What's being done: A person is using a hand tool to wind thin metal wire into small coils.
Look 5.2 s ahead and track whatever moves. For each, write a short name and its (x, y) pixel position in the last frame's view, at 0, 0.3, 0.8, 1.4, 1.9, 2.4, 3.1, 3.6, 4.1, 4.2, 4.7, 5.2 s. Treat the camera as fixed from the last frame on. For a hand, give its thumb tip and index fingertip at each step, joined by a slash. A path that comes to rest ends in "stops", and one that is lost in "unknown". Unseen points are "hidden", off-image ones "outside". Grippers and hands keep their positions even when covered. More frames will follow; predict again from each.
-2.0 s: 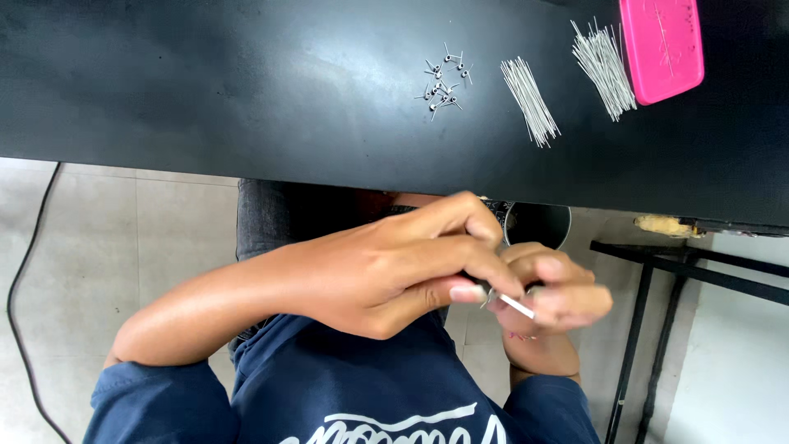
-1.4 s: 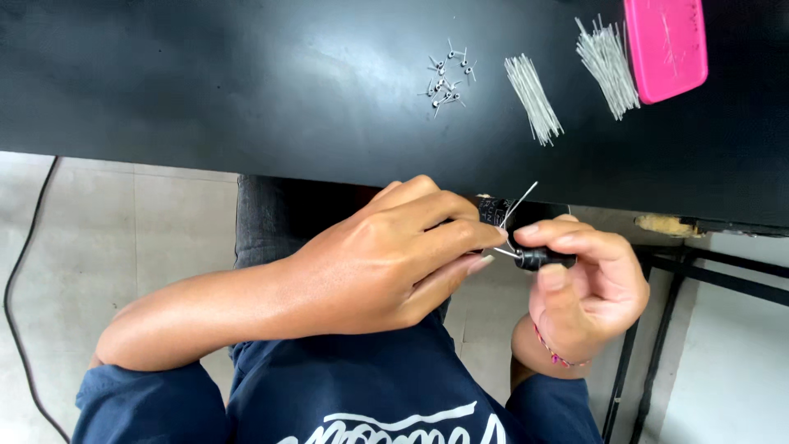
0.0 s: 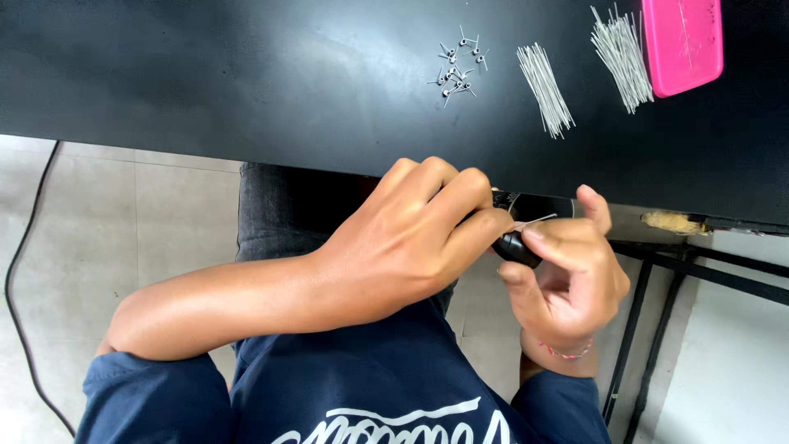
short black winding handle: (518, 249) (518, 240) (527, 267) (512, 247) (524, 271) (522, 265) (526, 279) (527, 268) (528, 260) (528, 257) (528, 241) hidden
thin metal wire: (535, 221) (508, 183) hidden hidden hidden hidden hidden hidden hidden hidden hidden hidden
left hand: (469, 198)/(495, 211) (471, 204)/(479, 224) (483, 212)/(481, 231) (464, 198)/(481, 213) (505, 230)/(494, 233) (482, 217)/(482, 235) (495, 222)/(492, 241) (483, 211)/(494, 234) (490, 221)/(473, 246) (492, 226)/(491, 239) (525, 263)/(536, 239) (465, 228)/(467, 183)
right hand: (508, 264)/(535, 240) (511, 251)/(549, 229) (539, 267)/(518, 210) (493, 256)/(519, 257) (553, 243)/(532, 206) (551, 288)/(510, 193) (560, 256)/(542, 203) (553, 290)/(519, 202) (556, 242)/(577, 184) (561, 242)/(551, 184) (575, 224)/(513, 168) (611, 194)/(633, 195)

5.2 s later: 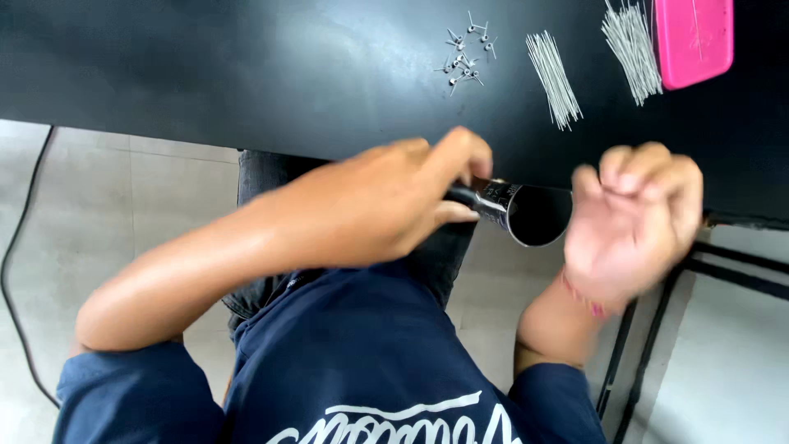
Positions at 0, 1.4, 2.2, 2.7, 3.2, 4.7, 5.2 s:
black-handled tool with metal rod: (464, 195) (516, 247) (501, 282) (510, 220) (502, 232) (453, 190) (471, 210)
short black winding handle: hidden (558, 275) (546, 287) (555, 218) (556, 248) (526, 242) (537, 273)
thin metal wire: hidden hidden (529, 297) (541, 175) (538, 189) hidden hidden
left hand: (470, 220)/(474, 174) (498, 234)/(504, 222) (497, 292)/(527, 289) (498, 229)/(534, 204) (500, 244)/(515, 230) (477, 189)/(494, 212) (524, 230)/(514, 228)
right hand: (619, 187)/(641, 188) (596, 258)/(592, 253) (548, 310)/(549, 293) (567, 234)/(576, 200) (564, 262)/(575, 246) (512, 257)/(537, 247) (572, 231)/(542, 195)

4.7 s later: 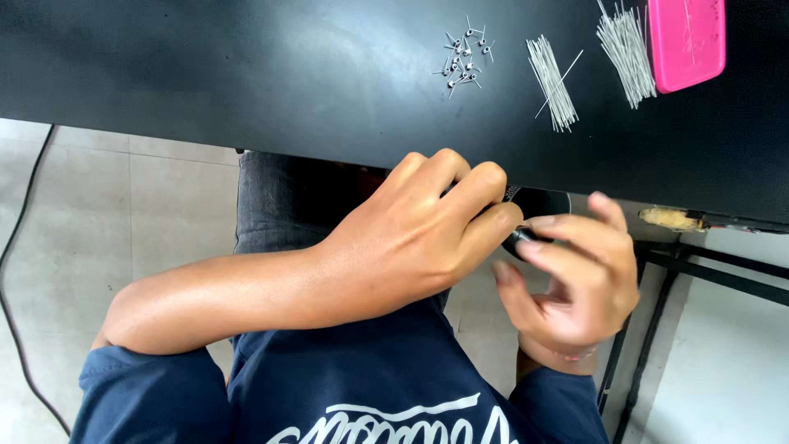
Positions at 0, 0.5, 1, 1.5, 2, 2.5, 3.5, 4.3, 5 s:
black-handled tool with metal rod: (451, 190) (469, 209) (468, 205) (470, 203) (466, 207) (466, 206) (467, 205) (463, 203) (495, 214)
short black winding handle: (523, 242) (534, 271) (530, 255) (538, 259) (528, 265) (521, 254) (534, 258) (529, 261) (576, 233)
left hand: (475, 189)/(491, 212) (520, 228)/(510, 227) (494, 199)/(498, 220) (504, 213)/(492, 236) (498, 214)/(504, 223) (473, 194)/(482, 219) (492, 210)/(490, 233) (500, 209)/(484, 229) (485, 226)/(515, 180)
right hand: (509, 256)/(534, 247) (568, 230)/(538, 196) (553, 283)/(535, 200) (570, 225)/(573, 172) (536, 255)/(528, 180) (498, 254)/(524, 238) (571, 280)/(526, 185) (548, 249)/(530, 202) (574, 240)/(610, 198)

